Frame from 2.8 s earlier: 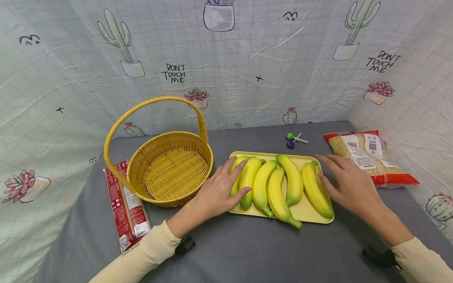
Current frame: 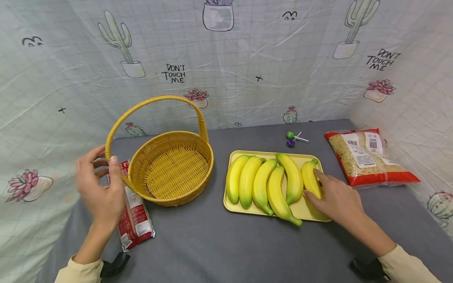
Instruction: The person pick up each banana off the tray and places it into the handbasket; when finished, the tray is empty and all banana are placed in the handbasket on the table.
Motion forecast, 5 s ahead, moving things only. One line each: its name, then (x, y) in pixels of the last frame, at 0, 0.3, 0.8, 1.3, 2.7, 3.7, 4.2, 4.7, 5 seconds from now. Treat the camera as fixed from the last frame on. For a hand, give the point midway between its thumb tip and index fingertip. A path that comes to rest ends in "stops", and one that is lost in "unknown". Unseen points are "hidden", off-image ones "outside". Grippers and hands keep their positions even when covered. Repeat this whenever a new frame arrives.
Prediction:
yellow banana: (313, 187) (315, 185) (314, 175) (299, 161) (246, 152) (201, 151) (184, 152) (173, 160) (162, 169)
right hand: (310, 182) (311, 181) (311, 172) (298, 163) (245, 154) (203, 154) (186, 154) (173, 161) (162, 171)

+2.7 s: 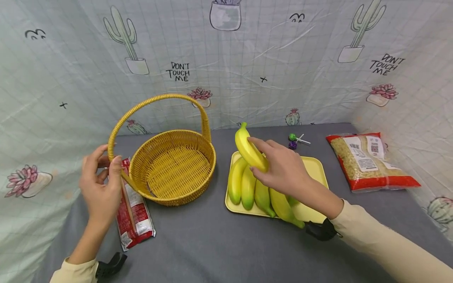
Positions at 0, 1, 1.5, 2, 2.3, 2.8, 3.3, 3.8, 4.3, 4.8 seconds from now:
yellow banana: (251, 153) (206, 150) (188, 151) (176, 159) (164, 167) (155, 176) (153, 186) (155, 188) (158, 190) (161, 190)
right hand: (249, 155) (207, 153) (189, 153) (176, 160) (165, 170) (154, 179) (147, 188) (148, 188) (156, 183) (172, 177)

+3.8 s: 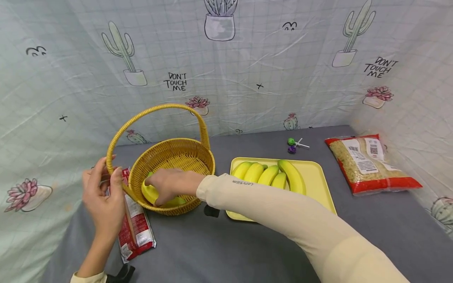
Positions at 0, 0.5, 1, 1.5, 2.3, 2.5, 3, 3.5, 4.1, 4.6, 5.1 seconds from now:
right hand: (148, 196) (155, 191) (170, 185) (198, 176) (244, 166) (252, 166) (271, 167) (283, 172) (289, 177) (294, 178) (296, 177)

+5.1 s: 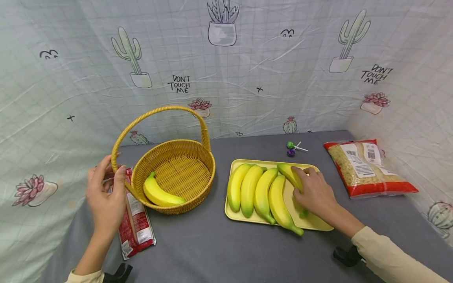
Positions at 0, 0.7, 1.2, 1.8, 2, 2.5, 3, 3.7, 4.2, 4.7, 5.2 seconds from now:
yellow banana: (295, 179) (299, 178) (299, 173) (289, 166) (286, 164) (281, 161) (275, 157) (255, 154) (235, 153) (217, 156) (198, 158)
right hand: (294, 178) (298, 177) (296, 171) (286, 166) (283, 165) (278, 160) (271, 155) (251, 152) (231, 152) (212, 154) (193, 154)

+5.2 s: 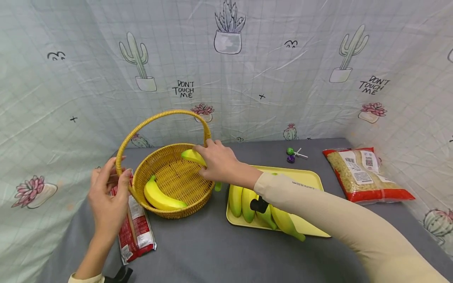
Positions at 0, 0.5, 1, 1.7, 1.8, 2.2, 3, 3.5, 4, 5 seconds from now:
yellow banana: (202, 161) (186, 160) (185, 161) (190, 166) (191, 166) (195, 168) stops
right hand: (196, 158) (180, 158) (175, 159) (180, 162) (180, 162) (190, 161) (215, 166) (234, 169) (248, 174) (269, 190)

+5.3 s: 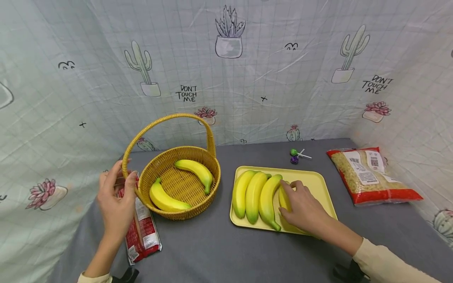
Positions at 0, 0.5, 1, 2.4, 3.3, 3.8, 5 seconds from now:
yellow banana: (289, 208) (291, 205) (291, 201) (263, 174) (223, 164) (206, 166) (174, 171)
right hand: (279, 196) (286, 198) (287, 194) (256, 169) (220, 164) (203, 167) (169, 171)

